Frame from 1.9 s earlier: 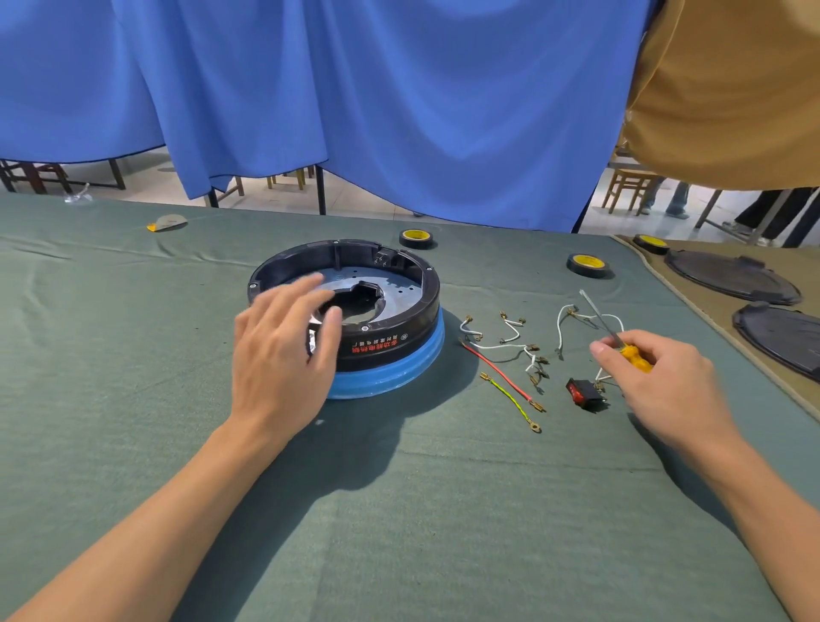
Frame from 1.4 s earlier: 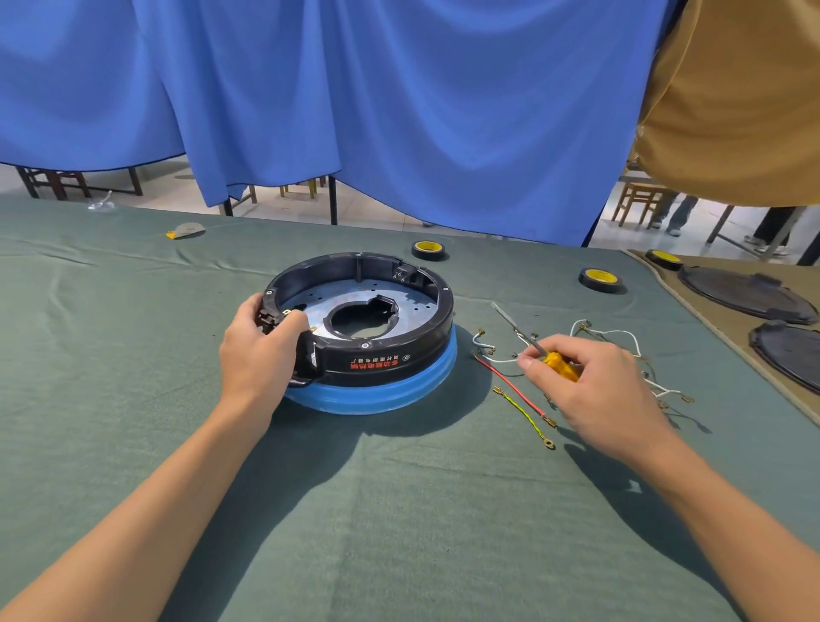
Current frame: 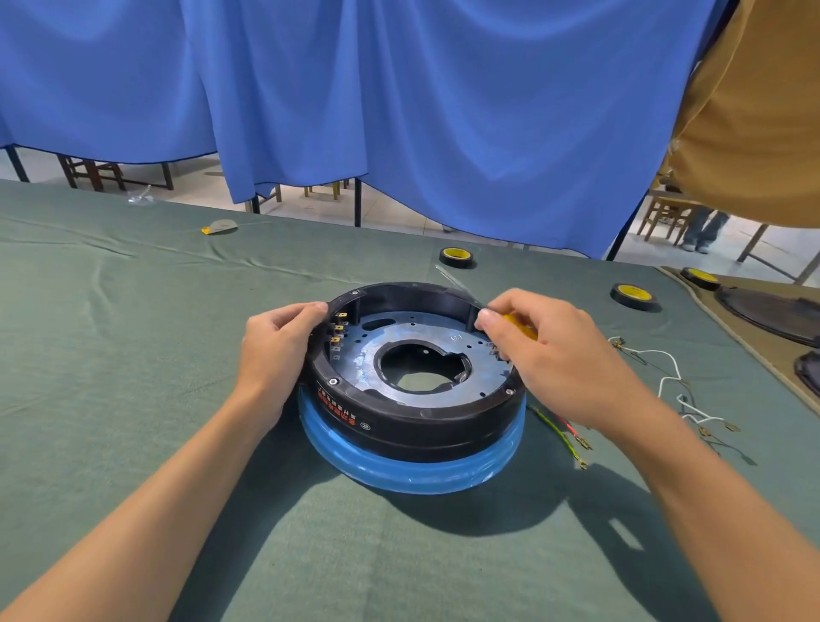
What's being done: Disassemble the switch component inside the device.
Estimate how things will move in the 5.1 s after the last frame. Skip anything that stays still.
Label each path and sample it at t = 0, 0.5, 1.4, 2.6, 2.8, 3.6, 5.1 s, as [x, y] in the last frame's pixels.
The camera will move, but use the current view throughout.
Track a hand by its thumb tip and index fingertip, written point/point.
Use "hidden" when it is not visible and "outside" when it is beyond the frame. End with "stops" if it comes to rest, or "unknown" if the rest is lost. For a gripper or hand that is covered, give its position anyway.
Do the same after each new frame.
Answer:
round black and blue appliance base: [414, 382] [409, 383] [413, 378] [389, 363] stops
yellow-handled screwdriver: [505, 318] [412, 321] [588, 363] [529, 379] [528, 379] [525, 381] [523, 365]
black three-pin power socket: [449, 281] [449, 281] [449, 281] [477, 347] [477, 346] [475, 346] [469, 338]
left hand: [328, 304]/[339, 310] [325, 313]/[340, 307] [538, 385]/[492, 362] [493, 360]/[477, 333] [493, 360]/[476, 334] [493, 358]/[477, 328] [488, 353]/[477, 316]
right hand: [479, 310]/[483, 337] [400, 314]/[398, 321] [565, 355]/[566, 373] [517, 372]/[521, 385] [516, 374]/[521, 387] [516, 377]/[533, 405] [522, 366]/[542, 393]

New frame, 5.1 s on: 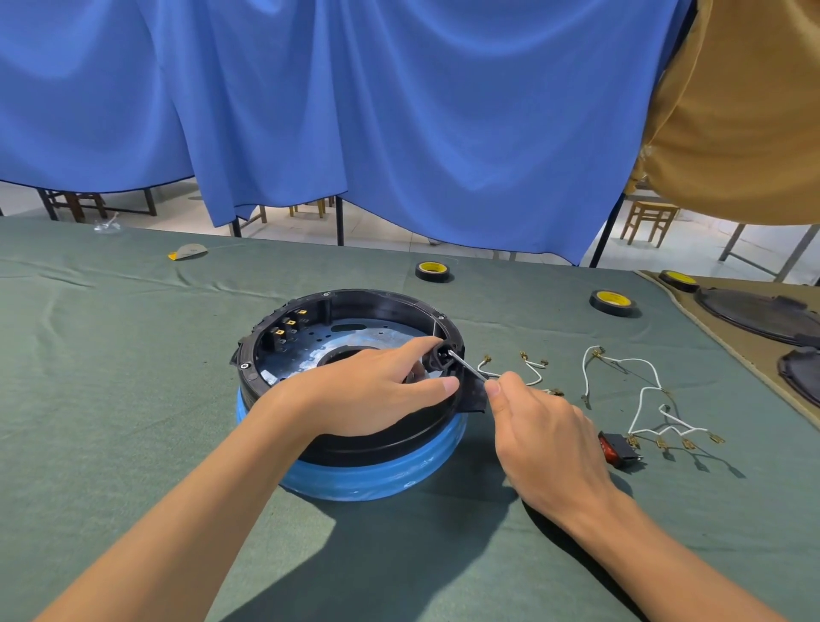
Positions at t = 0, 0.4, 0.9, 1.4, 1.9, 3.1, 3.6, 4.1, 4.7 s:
round black and blue appliance base: [351, 390] [353, 390] [356, 391] [353, 391] [355, 390] [360, 404] stops
yellow-handled screwdriver: [492, 385] [506, 372] [562, 354] [537, 417] [551, 372] [349, 363] [342, 355] [334, 358] [327, 363]
black three-pin power socket: [438, 358] [441, 354] [503, 374] [522, 477] [511, 475] stops
left hand: [453, 375]/[445, 334] [437, 362]/[451, 336] [510, 392]/[497, 357] [460, 397]/[459, 365] [403, 339]/[403, 345] [257, 326]/[276, 323] [262, 331]/[285, 322] [256, 338]/[285, 321] [257, 339]/[284, 322]
right hand: [492, 385]/[513, 415] [505, 369]/[522, 409] [507, 358]/[505, 350] [498, 458]/[518, 455] [503, 370]/[510, 390] [334, 347]/[345, 365] [320, 340]/[341, 360] [311, 343]/[340, 365] [304, 352]/[333, 368]

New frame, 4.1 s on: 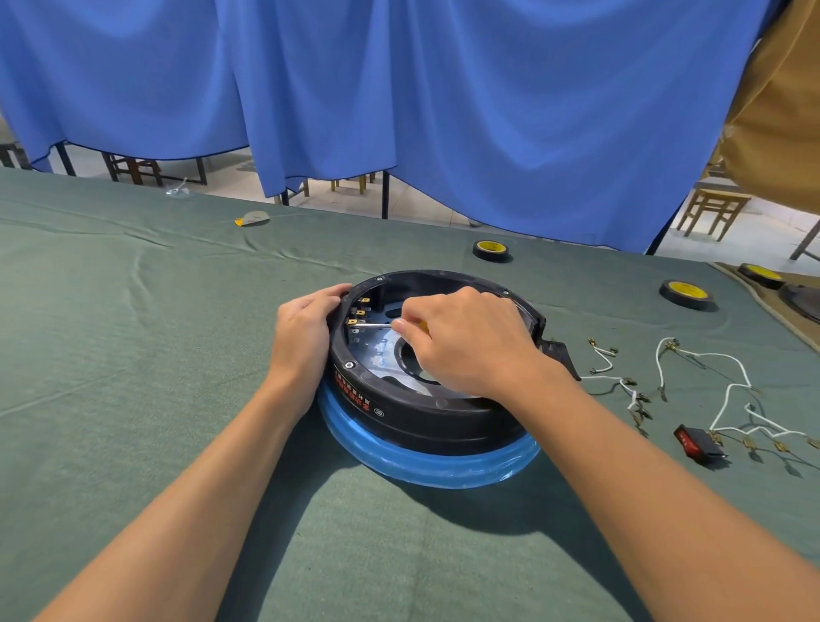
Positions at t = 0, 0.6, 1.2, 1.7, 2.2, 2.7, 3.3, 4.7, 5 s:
round black and blue appliance base: [430, 375] [429, 375] [431, 375] [431, 376] [415, 344] [408, 338] [418, 325] stops
yellow-handled screwdriver: [413, 327] [407, 332] [405, 327] [443, 313] [494, 255] [486, 298] [421, 359] [422, 384] [415, 380]
red and black rocker switch: [351, 324] [351, 324] [351, 324] [351, 324] [351, 324] [351, 324] [351, 324] [352, 343] [352, 344]
left hand: [333, 303]/[362, 288] [335, 304]/[363, 288] [333, 308]/[363, 290] [330, 312]/[358, 293] [307, 293]/[328, 289] [324, 297]/[326, 272] [339, 292]/[324, 263] [343, 296]/[336, 269] [344, 299]/[338, 269]
right hand: [392, 310]/[417, 334] [386, 318]/[413, 337] [390, 313]/[414, 336] [444, 302]/[469, 338] [501, 249]/[507, 282] [475, 291]/[486, 319] [420, 356]/[424, 361] [405, 372]/[409, 390] [399, 365]/[414, 395]

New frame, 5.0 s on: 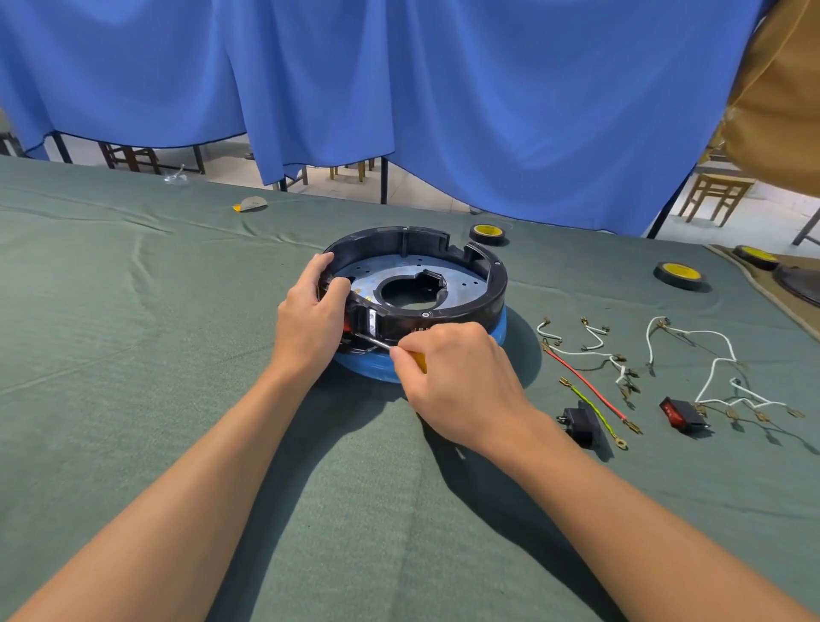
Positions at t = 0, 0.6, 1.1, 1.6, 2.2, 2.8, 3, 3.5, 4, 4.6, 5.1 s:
round black and blue appliance base: [414, 303] [412, 303] [412, 303] [412, 303] [414, 304] [414, 304] [415, 306] [410, 304] [411, 304] [410, 324] [418, 352]
yellow-handled screwdriver: [409, 355] [394, 373] [430, 378] [434, 365] [556, 312] [639, 388] [736, 419] [733, 427] [635, 364] [503, 294] [508, 294]
red and black rocker switch: [348, 322] [349, 317] [342, 317] [349, 315] [504, 341] [626, 421] [715, 450] [711, 459] [701, 457] stops
left hand: [341, 279]/[335, 250] [341, 278]/[334, 249] [329, 268]/[322, 291] [352, 330]/[335, 335] [501, 347]/[480, 360] [551, 383]/[532, 379] [489, 342]/[487, 313] [467, 358]/[472, 306] [338, 273]/[332, 250] [335, 297]/[347, 266] [350, 274]/[335, 280]
right hand: [393, 340]/[408, 370] [385, 357]/[394, 389] [413, 368]/[414, 388] [422, 352]/[422, 370] [507, 324]/[533, 328] [606, 413]/[606, 409] [696, 438]/[699, 436] [698, 448]/[704, 443] [607, 368]/[605, 378] [487, 294]/[479, 292] [496, 290]/[495, 297]

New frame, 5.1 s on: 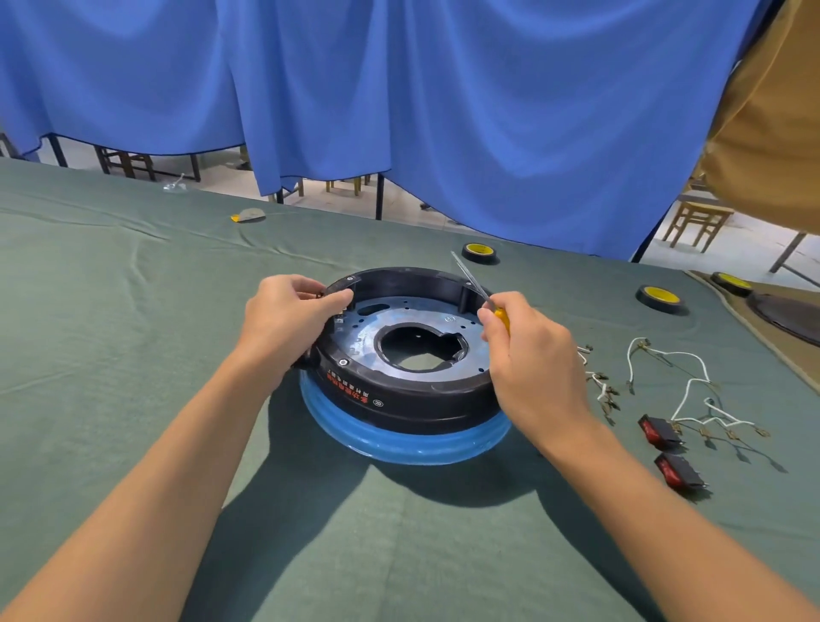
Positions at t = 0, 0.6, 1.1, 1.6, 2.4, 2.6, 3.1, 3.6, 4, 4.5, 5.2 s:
round black and blue appliance base: [410, 364] [413, 369] [416, 370] [414, 375] [415, 375] [416, 375] [418, 376] [419, 376] [421, 376] [422, 377] [396, 336]
yellow-handled screwdriver: [497, 312] [422, 301] [406, 304] [398, 307] [398, 313] [395, 315] [403, 325] [401, 324] [388, 337] [414, 325] [504, 268]
red and black rocker switch: [341, 311] [341, 311] [341, 311] [341, 311] [341, 311] [341, 311] [341, 311] [341, 311] [341, 311] [341, 311] [295, 330]
left hand: [347, 287]/[332, 292] [328, 294]/[345, 283] [327, 295]/[347, 279] [327, 296]/[348, 288] [326, 298]/[348, 289] [326, 299]/[348, 289] [325, 296]/[348, 287] [325, 299]/[347, 288] [328, 299]/[351, 289] [324, 295]/[344, 290] [281, 281]/[299, 299]
right hand: [486, 307]/[485, 314] [421, 289]/[417, 296] [399, 288]/[407, 310] [389, 293]/[404, 315] [385, 299]/[394, 314] [380, 303]/[383, 311] [393, 317]/[392, 319] [389, 314]/[388, 323] [373, 321]/[374, 325] [398, 312]/[401, 323] [504, 258]/[510, 277]

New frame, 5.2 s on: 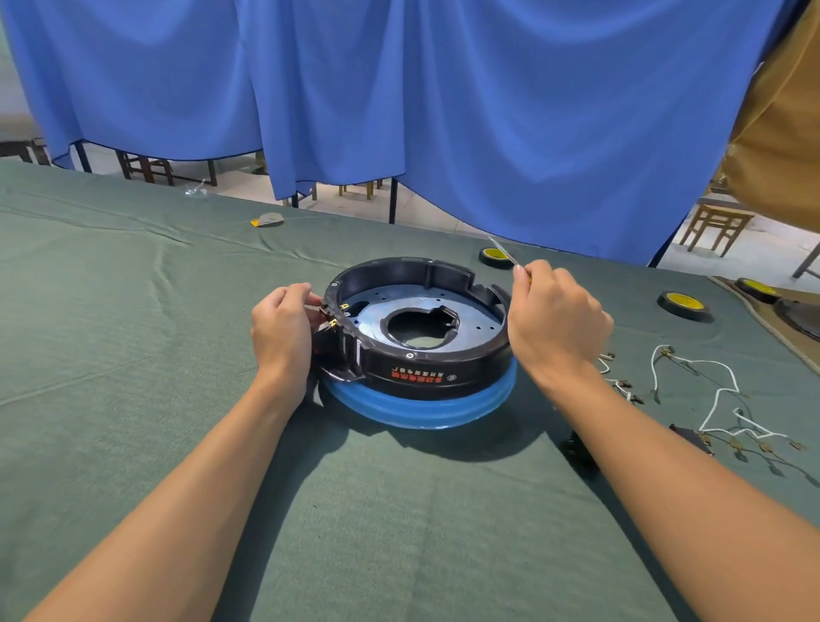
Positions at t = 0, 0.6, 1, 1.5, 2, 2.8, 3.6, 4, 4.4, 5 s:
round black and blue appliance base: [418, 341] [425, 333] [431, 332] [432, 333] [433, 334] [431, 333] [433, 336] [433, 337] [434, 337] [427, 337]
yellow-handled screwdriver: [528, 274] [521, 284] [431, 378] [408, 383] [431, 375] [360, 364] [595, 366] [686, 428] [683, 442] [643, 379]
red and black rocker switch: [323, 336] [355, 345] [355, 345] [355, 345] [352, 350] [350, 344] [552, 393] [663, 477] [680, 499] [675, 496]
left hand: [305, 286]/[322, 304] [339, 289]/[329, 323] [338, 289]/[333, 328] [339, 291]/[330, 336] [344, 279]/[330, 347] [324, 286]/[332, 301] [431, 317]/[424, 318] [434, 325]/[415, 347] [437, 327]/[419, 339] [367, 315]/[356, 300]
right hand: [529, 264]/[533, 283] [525, 278]/[525, 298] [436, 390]/[447, 400] [405, 382]/[419, 399] [425, 369]/[434, 388] [364, 360]/[346, 344] [548, 384]/[549, 380] [645, 457]/[647, 455] [649, 474]/[656, 473] [608, 388]/[616, 398]

